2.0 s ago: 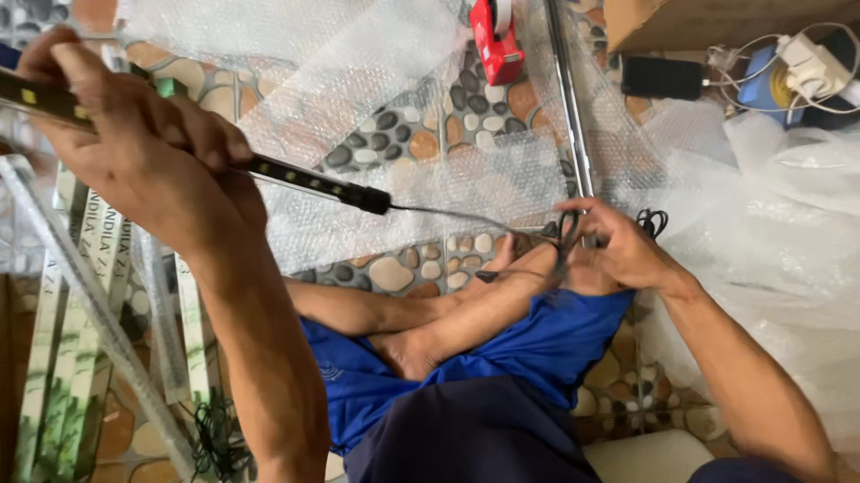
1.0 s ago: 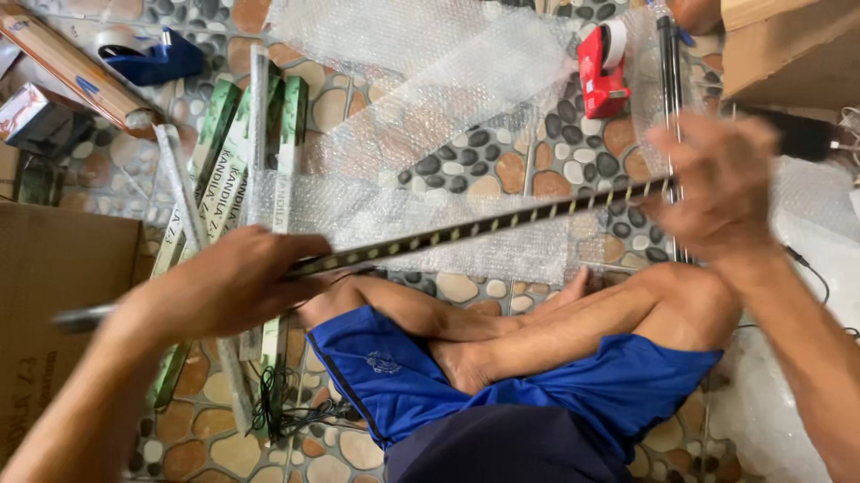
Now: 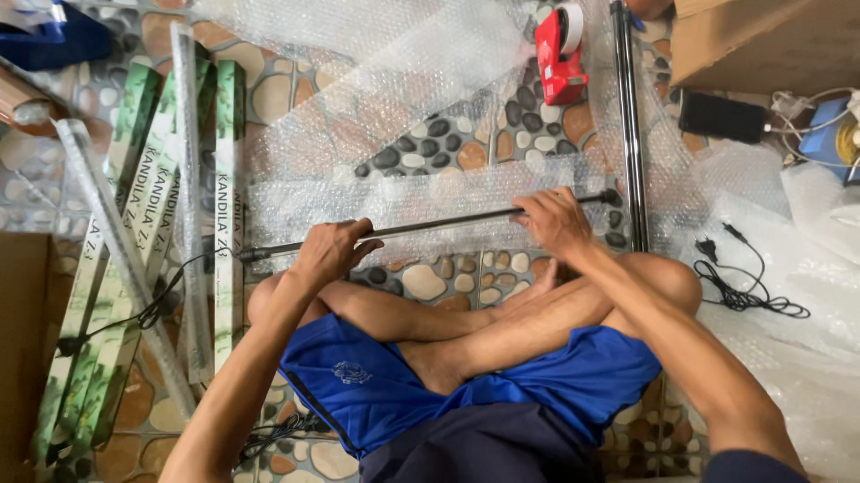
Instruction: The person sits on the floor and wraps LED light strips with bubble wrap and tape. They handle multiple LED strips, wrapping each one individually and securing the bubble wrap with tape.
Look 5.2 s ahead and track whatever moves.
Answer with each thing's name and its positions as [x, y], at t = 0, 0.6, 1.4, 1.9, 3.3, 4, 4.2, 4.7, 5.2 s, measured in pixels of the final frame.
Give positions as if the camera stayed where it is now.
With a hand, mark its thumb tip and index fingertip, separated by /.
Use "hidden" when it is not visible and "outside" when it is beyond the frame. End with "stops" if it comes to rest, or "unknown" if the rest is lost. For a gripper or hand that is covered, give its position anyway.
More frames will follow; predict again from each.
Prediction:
black LED light strip: [430, 224] [414, 228] [424, 228] [427, 225] [395, 206] [442, 201] [450, 210] [475, 214] [459, 231]
bubble wrap sheet: [430, 208] [430, 208] [425, 210] [426, 211] [395, 206] [442, 201] [450, 210] [474, 214] [459, 231]
left hand: [371, 252]/[363, 239] [267, 246]/[275, 238] [424, 247]/[418, 225] [418, 220]/[410, 224] [399, 208]/[396, 197] [443, 252]/[429, 247] [448, 256]/[438, 245] [465, 265]/[456, 238] [476, 257]/[470, 253]
right hand: [513, 225]/[511, 201] [493, 233]/[497, 217] [490, 261]/[491, 245] [490, 214]/[494, 209] [488, 185]/[479, 163] [554, 119]/[559, 122] [570, 128]/[568, 133] [535, 121]/[546, 130] [561, 123]/[570, 119]

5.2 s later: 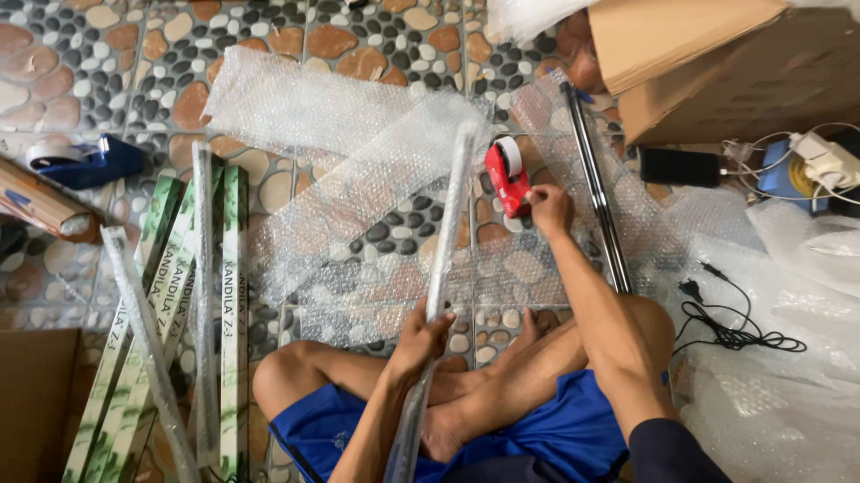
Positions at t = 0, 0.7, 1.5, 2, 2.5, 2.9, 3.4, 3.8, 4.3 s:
black LED light strip: [437, 295] [445, 271] [446, 274] [460, 262] [410, 251] [384, 220] [379, 231] [368, 240] [172, 287]
bubble wrap sheet: [437, 295] [445, 271] [446, 274] [460, 262] [410, 251] [384, 220] [379, 231] [368, 240] [172, 287]
left hand: [454, 318]/[450, 315] [464, 290]/[457, 285] [466, 295]/[457, 290] [475, 287]/[465, 279] [421, 296]/[427, 261] [403, 237]/[392, 211] [396, 232]/[390, 216] [389, 274]/[402, 273] [199, 320]/[176, 344]
right hand: [522, 193]/[530, 188] [519, 223]/[534, 226] [539, 204]/[537, 215] [475, 241]/[484, 242] [519, 189]/[529, 178] [534, 205]/[539, 207] [401, 336]/[408, 325] [369, 380]/[388, 367] [587, 235]/[598, 245]

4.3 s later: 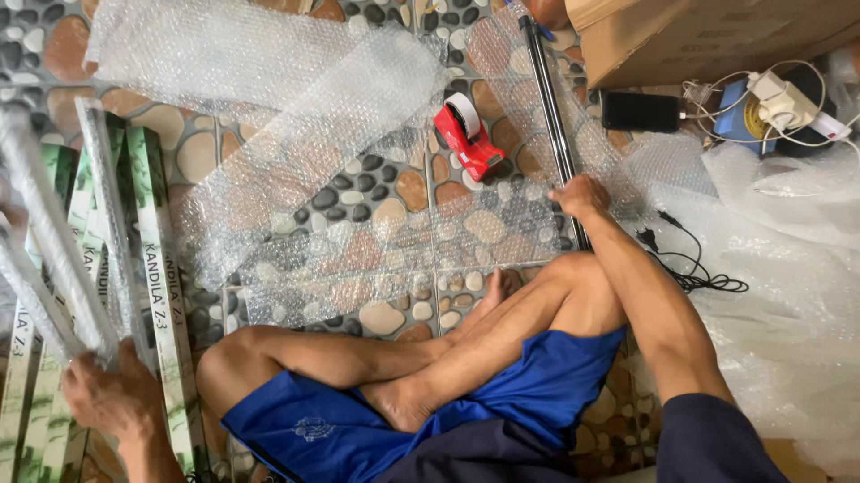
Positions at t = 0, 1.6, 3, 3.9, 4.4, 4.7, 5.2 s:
black LED light strip: [74, 288] [91, 372] stops
black LED light strip: [556, 148] [343, 206] [393, 273] [401, 265] [395, 247] [400, 235] [353, 291]
bubble wrap sheet: [74, 288] [91, 372] stops
bubble wrap sheet: [410, 252] [410, 252] [392, 253] [399, 245] [395, 239] [400, 233] [353, 292]
left hand: [120, 321]/[95, 352] [89, 358]/[104, 307] [376, 291]/[366, 269] [370, 259]/[359, 265] [383, 245]/[356, 253] [399, 255]/[389, 238] [348, 315]/[329, 307]
right hand: [552, 194]/[563, 205] [573, 71]/[609, 123] [434, 295]/[421, 283] [459, 264]/[467, 251] [432, 269]/[434, 236] [421, 247]/[419, 211] [443, 207]/[455, 178]

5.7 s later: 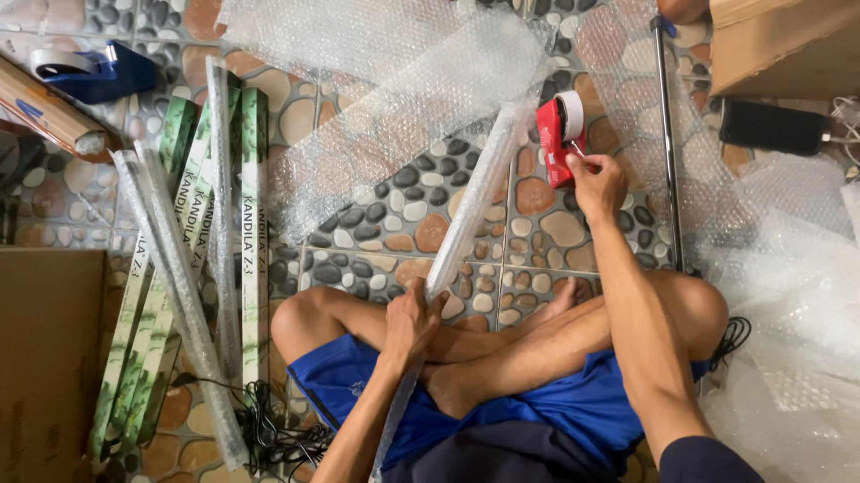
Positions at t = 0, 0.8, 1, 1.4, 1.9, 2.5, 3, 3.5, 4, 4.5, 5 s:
black LED light strip: [441, 275] [459, 275] [469, 273] [468, 261] [479, 231] [466, 225] [438, 175] [428, 172] [352, 214] [141, 320] [116, 291]
bubble wrap sheet: [441, 275] [459, 275] [469, 273] [468, 261] [479, 231] [466, 225] [438, 175] [428, 172] [352, 214] [141, 320] [116, 291]
red tape dispenser: [562, 140] [562, 140] [562, 140] [562, 140] [562, 140] [562, 140] [562, 140] [562, 140] [562, 140] [586, 114] [607, 59]
left hand: [449, 302]/[428, 305] [466, 312]/[463, 300] [466, 312]/[459, 323] [485, 277]/[480, 286] [494, 251]/[487, 251] [494, 232]/[480, 261] [472, 174]/[463, 174] [453, 176]/[443, 175] [352, 257]/[354, 277] [147, 303]/[118, 336] [313, 229]/[312, 197]
right hand: [566, 158]/[583, 162] [505, 176]/[519, 183] [519, 176]/[519, 172] [574, 166]/[578, 165] [587, 192]/[594, 196] [583, 164]/[587, 157] [590, 177]/[587, 178] [461, 285]/[464, 282] [498, 244]/[504, 244] [571, 138]/[620, 141] [505, 92]/[494, 68]

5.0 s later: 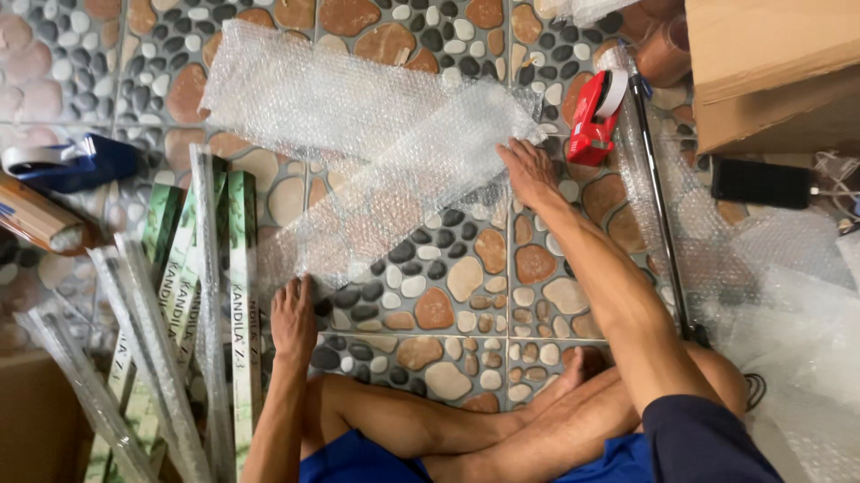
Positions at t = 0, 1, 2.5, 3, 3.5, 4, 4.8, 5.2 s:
black LED light strip: [660, 215] [671, 212] [479, 472] [476, 324] [471, 318] [472, 322] [477, 309] [476, 314]
bubble wrap sheet: [396, 188] [485, 287] [471, 306] [471, 306] [471, 306] [473, 312] [474, 295] [470, 306]
left hand: [310, 311]/[307, 280] [339, 278]/[337, 278] outside [292, 364]/[295, 348] [315, 336]/[311, 321] [452, 336]/[452, 319] [450, 307]/[442, 301] [466, 331]/[440, 321]
right hand: [499, 165]/[486, 143] [657, 248]/[672, 230] [801, 242]/[827, 216] [530, 328]/[534, 311] [520, 327]/[532, 312] [520, 332]/[532, 314] [538, 318]/[547, 310] [546, 317]/[553, 305]

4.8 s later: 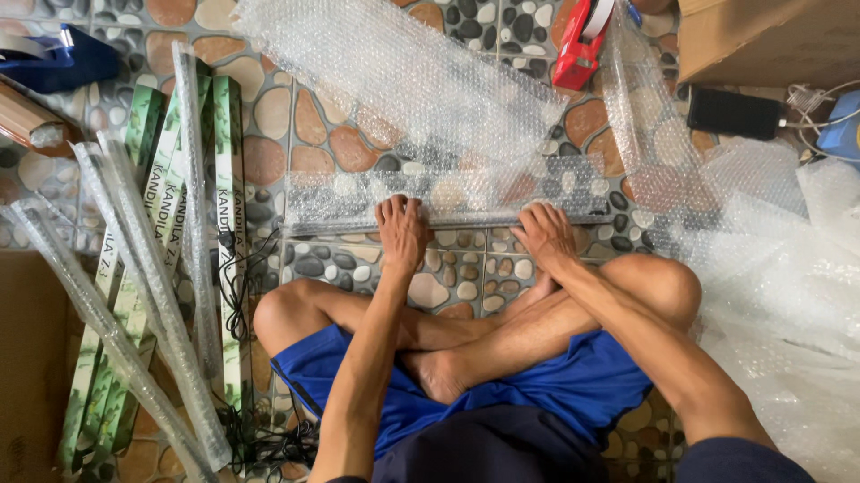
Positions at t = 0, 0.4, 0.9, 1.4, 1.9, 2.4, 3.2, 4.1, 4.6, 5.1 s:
black LED light strip: [454, 224] [453, 229] [450, 221] [448, 217] [413, 214] [421, 243] [459, 260] [415, 227] [419, 208] [430, 216]
bubble wrap sheet: [450, 201] [446, 212] [450, 212] [450, 211] [418, 199] [424, 235] [460, 264] [416, 231] [421, 215] [433, 224]
red tape dispenser: [583, 43] [583, 43] [583, 43] [583, 43] [582, 47] [553, 133] [553, 133] [555, 137] [553, 146] [553, 146]
left hand: [428, 222]/[421, 214] [443, 242]/[418, 234] [440, 214]/[415, 207] [433, 233]/[426, 220] [421, 256]/[409, 268] [444, 266]/[436, 273] [480, 283]/[469, 268] [445, 268]/[426, 289] [451, 247]/[438, 270] [466, 243]/[451, 263]
right hand: [512, 235]/[520, 226] [520, 233]/[527, 223] [488, 249]/[498, 216] [488, 225]/[488, 200] [555, 67]/[578, 66] [571, 145]/[578, 149] [591, 184]/[602, 184] [565, 178]/[597, 150] [577, 156]/[581, 155] [595, 194]/[602, 191]

